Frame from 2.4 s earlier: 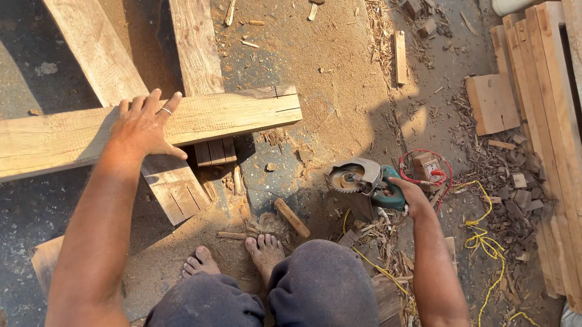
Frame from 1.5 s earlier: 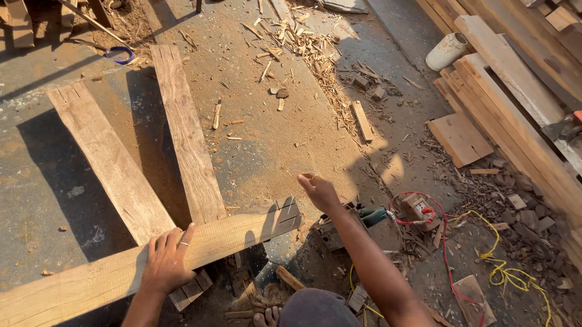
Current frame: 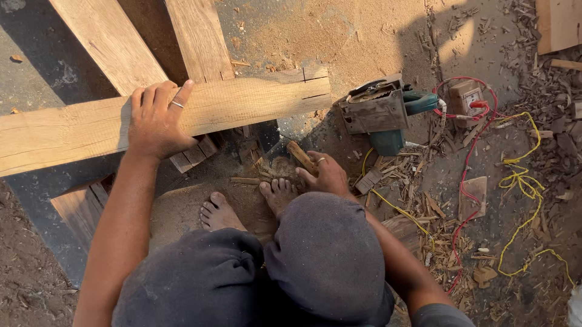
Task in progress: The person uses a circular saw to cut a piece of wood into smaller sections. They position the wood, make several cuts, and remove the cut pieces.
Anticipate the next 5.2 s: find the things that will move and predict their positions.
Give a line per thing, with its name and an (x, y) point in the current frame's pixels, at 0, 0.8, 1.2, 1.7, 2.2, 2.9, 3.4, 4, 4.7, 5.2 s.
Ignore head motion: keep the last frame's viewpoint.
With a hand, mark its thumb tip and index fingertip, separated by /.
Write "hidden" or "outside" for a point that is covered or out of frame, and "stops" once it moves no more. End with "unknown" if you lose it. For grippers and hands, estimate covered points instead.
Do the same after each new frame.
long wooden beam: (164, 118) (159, 115) (163, 114) (162, 115) (160, 117) (157, 67) (153, 94) (145, 87) (146, 87) (153, 88)
teal circular saw: (384, 111) (384, 111) (384, 111) (384, 111) (384, 111) (384, 111) (384, 111) (382, 114) (358, 133) (346, 119)
short round wooden stick: (304, 159) (376, 93) (380, 39) (383, 16) (370, 40) (317, 175) hidden hidden hidden (309, 180)
left hand: (194, 140)/(188, 85) (198, 135)/(194, 80) (203, 134)/(194, 76) (200, 133)/(197, 79) (197, 140)/(196, 82) (181, 108)/(157, 33) (164, 120)/(157, 59) (194, 100)/(158, 46) (204, 98)/(167, 45) (207, 98)/(171, 46)
right hand: (300, 174)/(312, 157) (389, 91)/(397, 80) (371, 37)/(382, 24) (372, 16)/(377, 10) (363, 43)/(371, 34) (322, 192)/(324, 184) (457, 107)/(463, 103) (428, 85)/(423, 88) (396, 107)/(387, 103) (452, 33)/(400, 54)

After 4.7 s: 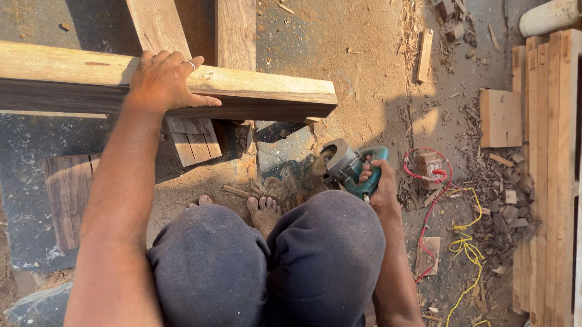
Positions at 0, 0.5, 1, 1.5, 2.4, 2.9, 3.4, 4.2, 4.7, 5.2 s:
long wooden beam: (168, 88) (175, 90) (173, 94) (178, 95) (174, 93) (170, 92) (165, 91) (167, 92) (165, 95) (162, 96)
teal circular saw: (350, 169) (364, 140) (351, 135) (346, 132) (348, 125) (348, 119) (350, 113) (351, 104) (353, 96) (353, 84)
left hand: (219, 111)/(199, 60) (221, 112)/(202, 62) (223, 116)/(204, 64) (223, 117)/(207, 66) (226, 118)/(207, 66) (226, 118)/(207, 67) (227, 118)/(209, 68) (228, 120)/(209, 69) stops
right hand: (376, 160)/(369, 156) (431, 108)/(390, 116) (416, 101)/(383, 114) (416, 100)/(384, 111) (415, 95)/(384, 107) (415, 88)/(387, 105) (414, 83)/(387, 101) (410, 72)/(387, 89) (385, 72)/(381, 77) (382, 68)/(380, 66)

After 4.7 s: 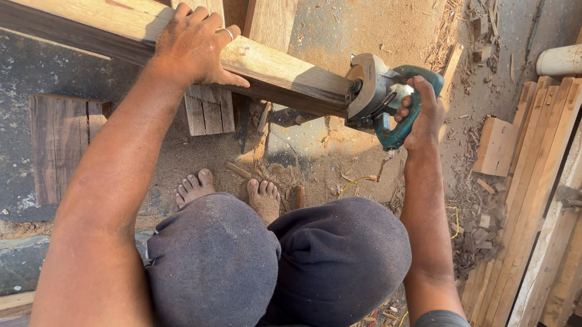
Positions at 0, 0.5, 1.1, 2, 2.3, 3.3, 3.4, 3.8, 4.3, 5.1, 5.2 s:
long wooden beam: (177, 47) (173, 47) (170, 48) (185, 51) (180, 50) (212, 46) (215, 39) (214, 39) (195, 42) (189, 49) (190, 56)
teal circular saw: (389, 98) (389, 85) (389, 82) (389, 87) (391, 95) (365, 185) (373, 186) (376, 185) (385, 180) stops
rectangular wood offcut block: hidden hidden hidden hidden hidden (328, 107) (328, 107) (328, 107) (328, 107) (374, 123) (449, 102)
left hand: (242, 91)/(232, 30) (244, 95)/(232, 32) (242, 98)/(234, 37) (233, 99)/(228, 41) (232, 99)/(230, 39) (231, 66)/(219, 7) (229, 54)/outside (223, 50)/outside (221, 69)/(201, 9) (233, 69)/(203, 35) (232, 74)/(204, 40)
right hand: (420, 79)/(411, 83) (416, 74)/(413, 71) (416, 76)/(414, 68) (412, 82)/(408, 75) (411, 90)/(408, 82) (390, 185)/(380, 185) (395, 186)/(385, 185) (401, 188)/(393, 190) (314, 128)/(334, 107) (376, 122)/(392, 109) (439, 114)/(477, 99)

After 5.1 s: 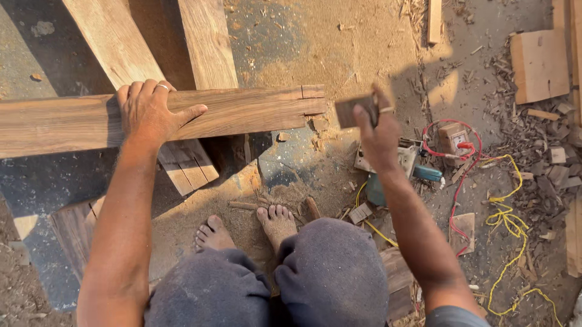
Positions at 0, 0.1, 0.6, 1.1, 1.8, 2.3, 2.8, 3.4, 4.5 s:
long wooden beam: (164, 116) (166, 122) (169, 120) (169, 121) (172, 122) (164, 101) (132, 73) (173, 134) (171, 128)
rectangular wood offcut block: (356, 111) (403, 75) (400, 65) (356, 77) (323, 45) stops
left hand: (206, 116)/(173, 97) (207, 121)/(174, 101) (207, 118)/(174, 96) (208, 120)/(175, 96) (204, 128)/(174, 95) (212, 121)/(148, 101) (169, 99)/(118, 56) (180, 184)/(165, 133) (182, 158)/(177, 94)
right hand: (359, 109)/(374, 87) (404, 87)/(440, 54) (405, 76)/(431, 50) (365, 85)/(378, 60) (302, 163)/(306, 140) (259, 205)/(271, 179) (248, 207)/(242, 186) (275, 185)/(271, 172) (381, 75)/(366, 69)

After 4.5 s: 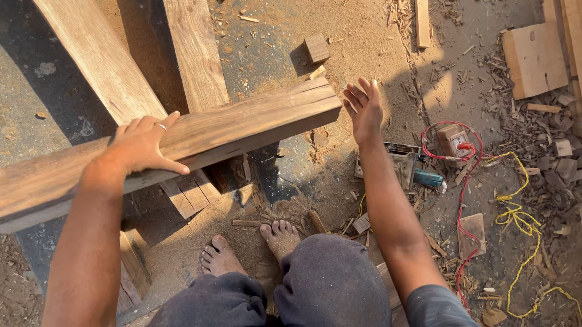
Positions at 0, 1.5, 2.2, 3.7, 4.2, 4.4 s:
long wooden beam: (173, 150) (158, 126) (166, 127) stops
teal circular saw: (398, 168) (373, 175) (357, 151) (356, 144) (355, 139) (356, 136)
left hand: (185, 179)/(177, 117) (244, 137)/(218, 90) (250, 142)/(219, 97) stops
right hand: (373, 83)/(359, 78) (400, 164)/(395, 160) (421, 111)/(388, 129) (415, 106)/(383, 117) (415, 100)/(385, 114) (414, 97)/(387, 113)

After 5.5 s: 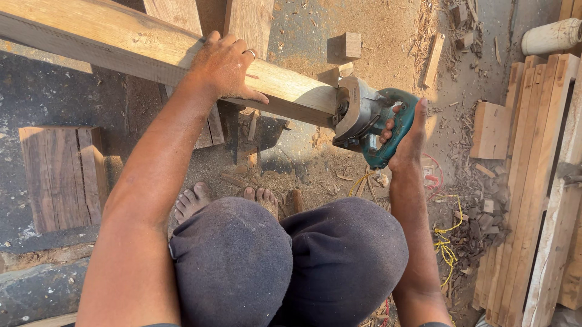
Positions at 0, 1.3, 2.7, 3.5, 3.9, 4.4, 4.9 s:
long wooden beam: (173, 55) (171, 54) (177, 64) (209, 71) (232, 85) (190, 71) (193, 70)
teal circular saw: (373, 118) (375, 95) (402, 126) (383, 161) (390, 160) stops
flat gray-brown wood scrap: hidden hidden hidden (326, 217) (326, 217) (340, 176) (364, 105)
left hand: (263, 111)/(250, 56) (266, 112)/(247, 60) (238, 113)/(240, 61) (216, 83)/(198, 46) (199, 108)/(209, 38) (185, 108)/(210, 48) (199, 112)/(220, 56)
right hand: (427, 103)/(396, 111) (401, 85)/(398, 86) (427, 135)/(422, 136) (405, 177)/(394, 174) (344, 207)/(347, 214) (331, 180)/(349, 166) (351, 109)/(385, 98)

